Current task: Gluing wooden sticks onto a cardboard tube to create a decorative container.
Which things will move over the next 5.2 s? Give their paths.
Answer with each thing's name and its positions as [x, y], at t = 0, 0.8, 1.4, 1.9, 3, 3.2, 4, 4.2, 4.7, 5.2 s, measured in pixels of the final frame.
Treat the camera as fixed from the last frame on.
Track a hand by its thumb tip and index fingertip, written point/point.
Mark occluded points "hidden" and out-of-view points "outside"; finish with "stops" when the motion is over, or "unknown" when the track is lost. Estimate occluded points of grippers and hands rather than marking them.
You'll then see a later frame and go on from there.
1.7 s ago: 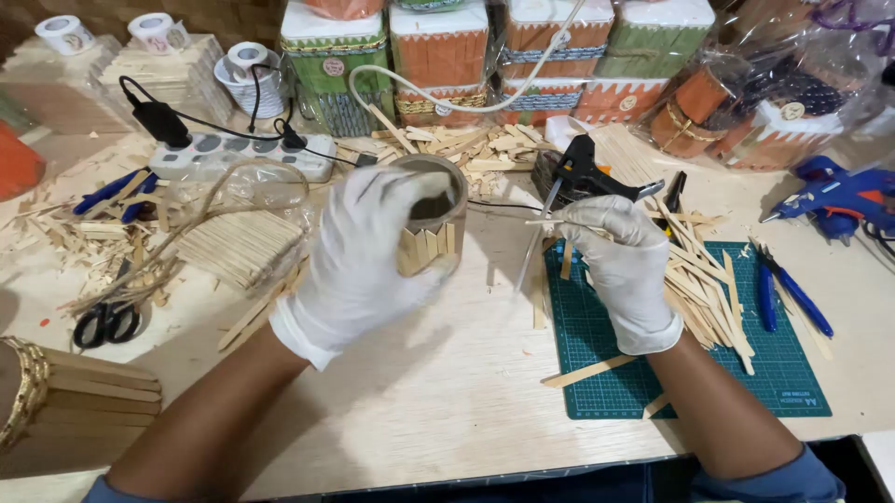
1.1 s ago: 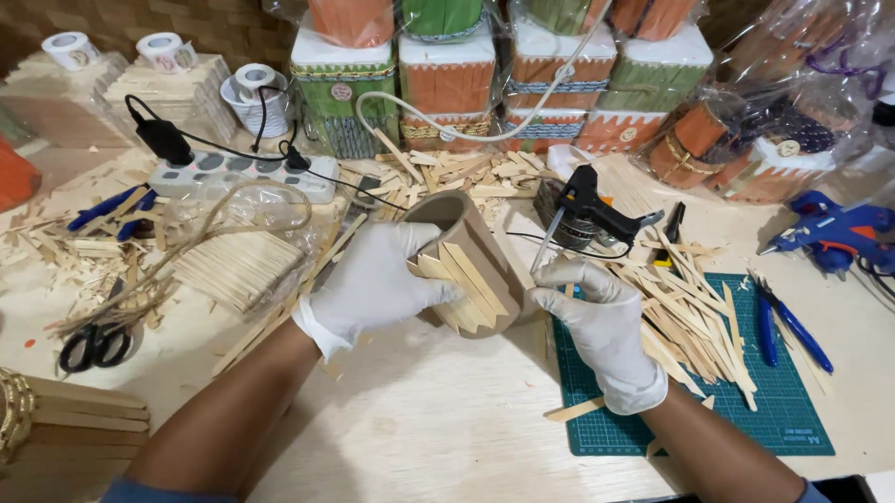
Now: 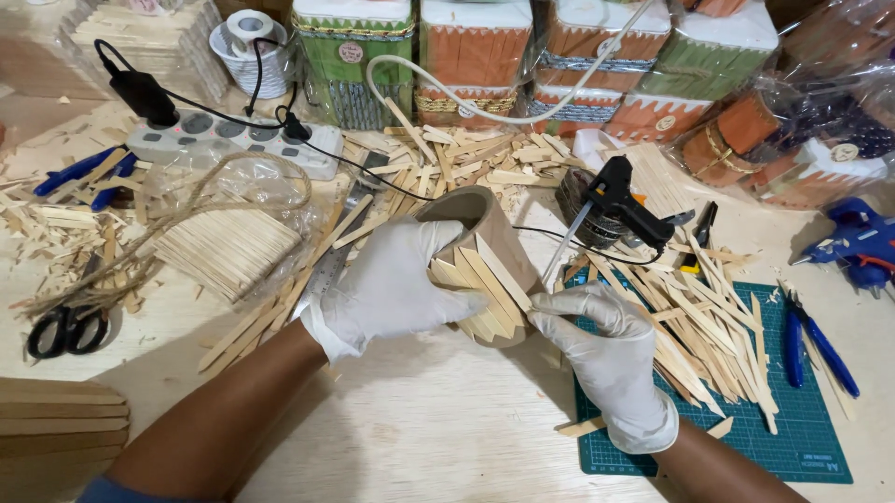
cardboard tube with wooden sticks: [474, 263] [479, 265] [478, 266] [478, 268] [479, 267] [479, 270] [478, 269] [468, 269] [461, 241] [464, 247]
pointed wooden stick: [505, 274] [502, 277] [504, 280] [501, 284] [493, 283] [493, 286] [489, 289] [483, 304] [467, 287] [464, 293]
left hand: [480, 300]/[473, 278] [497, 279]/[482, 269] [502, 277]/[441, 283] [497, 277]/[443, 288] [487, 284]/[470, 276] [491, 283]/[474, 277] [488, 290]/[464, 281] [477, 298]/[449, 287] [451, 290]/[453, 250] [450, 249]/[466, 223]
right hand: [533, 314]/[538, 305] [531, 316]/[537, 310] [531, 319]/[535, 314] [520, 322]/[526, 320] [522, 330]/[507, 302] [528, 337]/[503, 305] [524, 332]/[512, 322] [549, 332]/[531, 310] [558, 311]/[549, 300] [641, 287]/[609, 279]

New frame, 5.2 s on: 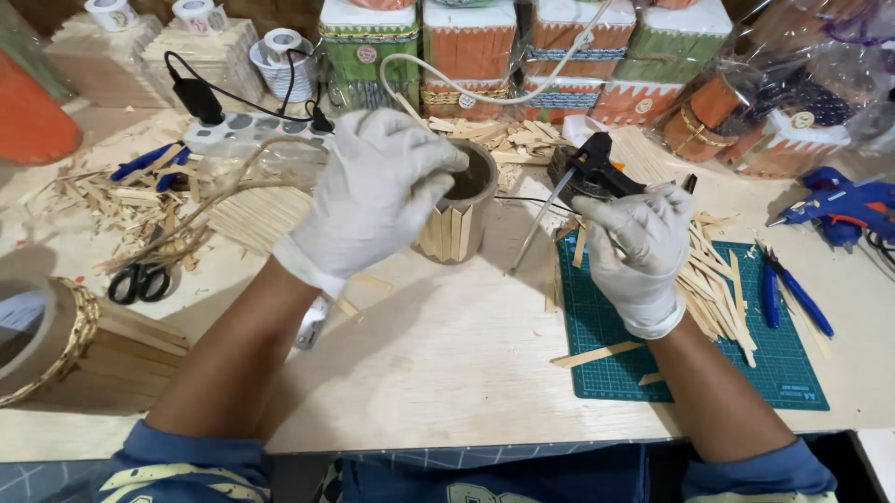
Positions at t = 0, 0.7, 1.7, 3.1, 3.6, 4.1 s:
pointed wooden stick: hidden hidden [619, 271] [483, 235] [476, 238] [475, 238]
left hand: [448, 182]/[460, 160] [458, 224]/[467, 200] [448, 213]/[464, 171] [453, 218]/[468, 194] stops
right hand: [604, 209]/[577, 203] [694, 326]/[681, 313] [624, 292]/[622, 279] [476, 256]/[484, 246] [474, 248]/[476, 245] [472, 248]/[474, 242]

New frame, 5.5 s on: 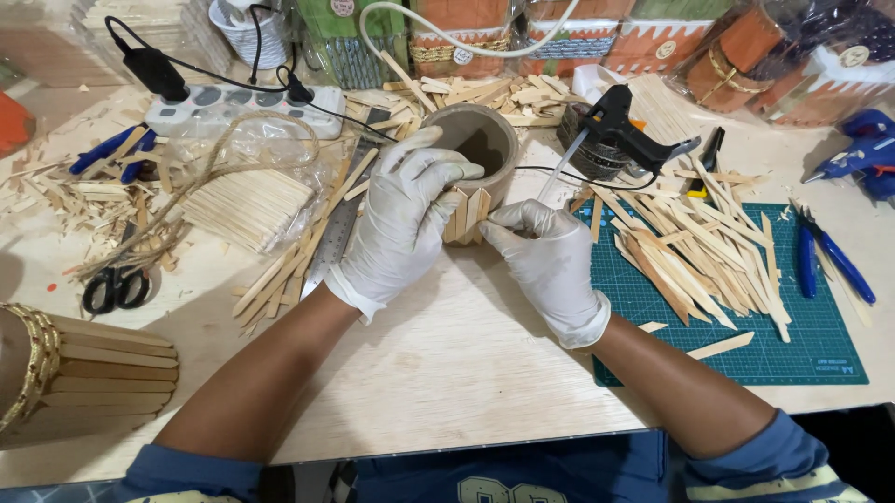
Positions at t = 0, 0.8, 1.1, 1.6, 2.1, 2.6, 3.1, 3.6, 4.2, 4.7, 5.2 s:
pointed wooden stick: [484, 214] [492, 216] [522, 255] [525, 250] [514, 233] [514, 229] [508, 239] stops
black hot glue gun: [622, 129] [622, 129] [622, 129] [622, 129] [611, 120] [630, 107] [673, 93] [595, 210] [580, 210] stops
left hand: [465, 195]/[480, 174] [435, 211]/[428, 140] [491, 269]/[505, 296] [506, 278]/[500, 317] [488, 277]/[487, 307] [486, 281]/[485, 310] [487, 280]/[495, 307] stops
right hand: [478, 221]/[488, 215] [496, 225]/[499, 226] [539, 249]/[538, 246] [537, 264]/[540, 250] [588, 161]/[654, 110] [626, 133]/[631, 109] [692, 136]/[637, 107] [611, 230]/[603, 233] [573, 232]/[599, 249] [581, 240]/[596, 253] [583, 232]/[591, 236]

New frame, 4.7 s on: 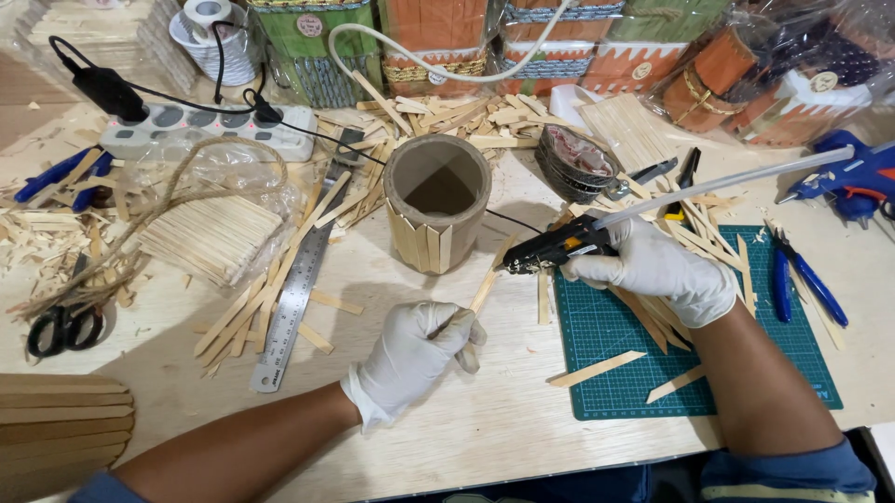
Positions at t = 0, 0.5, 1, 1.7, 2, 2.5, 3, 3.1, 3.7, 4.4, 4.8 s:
black hot glue gun: [561, 245] [560, 245] [559, 247] [558, 268] [553, 273] [554, 273] [555, 261] [555, 257] [560, 232] [602, 141] [588, 140]
left hand: [475, 320]/[482, 347] [473, 320]/[482, 346] [472, 317]/[477, 348] [468, 329]/[470, 352] [470, 332]/[474, 350] [474, 331]/[474, 356] [469, 342]/[470, 375] [468, 342]/[468, 376] [467, 348]/[471, 372] [475, 334]/[458, 376] [477, 338]/[473, 367]
right hand: [565, 270]/[581, 284] [567, 263]/[576, 266] [562, 271]/[555, 249] [559, 294]/[551, 277] [563, 300]/[558, 283] [561, 301]/[564, 280] [556, 288]/[558, 271] [558, 281]/[576, 263] [565, 263]/[564, 239] [605, 169]/[621, 136] [590, 169]/[610, 130]

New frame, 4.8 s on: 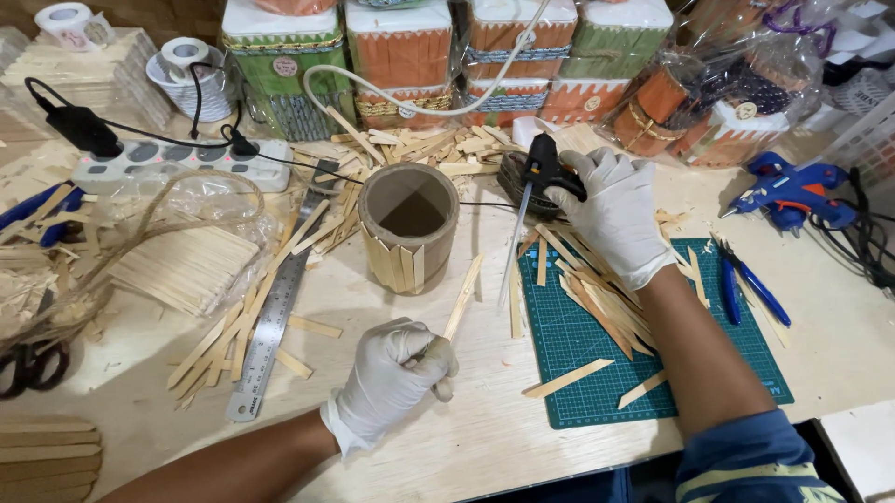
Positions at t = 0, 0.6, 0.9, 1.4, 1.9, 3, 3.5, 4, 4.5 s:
pointed wooden stick: [418, 268] [418, 268] [418, 268] [421, 271] [438, 252] [437, 250] [433, 255] [433, 263] [422, 268]
pointed wooden stick: [463, 298] [460, 294] [462, 307] [474, 262] [470, 249] [447, 246] [443, 249] [442, 258] [430, 263]
left hand: [451, 353]/[448, 380] [441, 352]/[441, 379] [447, 340]/[446, 376] [424, 301]/[419, 195] [421, 267]/[412, 229] [428, 252]/[416, 221] [432, 249]/[416, 226] [437, 257]/[417, 234] [426, 258]/[407, 233]
right hand: [550, 191]/[566, 156] [494, 257]/[509, 237] [477, 278]/[475, 267] [468, 291]/[475, 277] [463, 292]/[469, 274] [455, 279]/[462, 266] [455, 282]/[460, 267] [451, 292]/[461, 276] [457, 288]/[480, 288]

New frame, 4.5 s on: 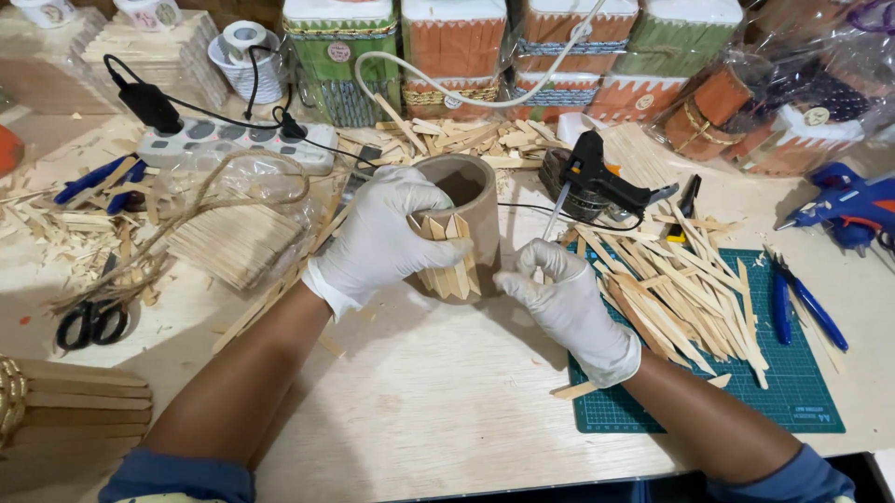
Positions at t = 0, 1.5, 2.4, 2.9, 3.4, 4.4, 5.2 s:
cardboard tube with wooden sticks: [457, 225] [483, 238] [481, 248] [476, 252] [480, 247] [475, 240] [453, 263]
pointed wooden stick: [459, 260] hidden hidden hidden hidden hidden [452, 306]
pointed wooden stick: [468, 256] [488, 286] [484, 288] [481, 297] [481, 290] [474, 277] [463, 306]
left hand: [465, 250]/[448, 224] [489, 289]/[473, 278] [490, 291]/[471, 275] [500, 284]/[490, 252] [480, 289]/[486, 268] [478, 288]/[479, 258] [432, 227]/[436, 199]
right hand: [491, 283]/[514, 285] [485, 300]/[511, 300] [481, 304]/[511, 301] [479, 311]/[510, 302] [476, 296]/[505, 301] [474, 302]/[503, 295] [531, 258]/[557, 289]

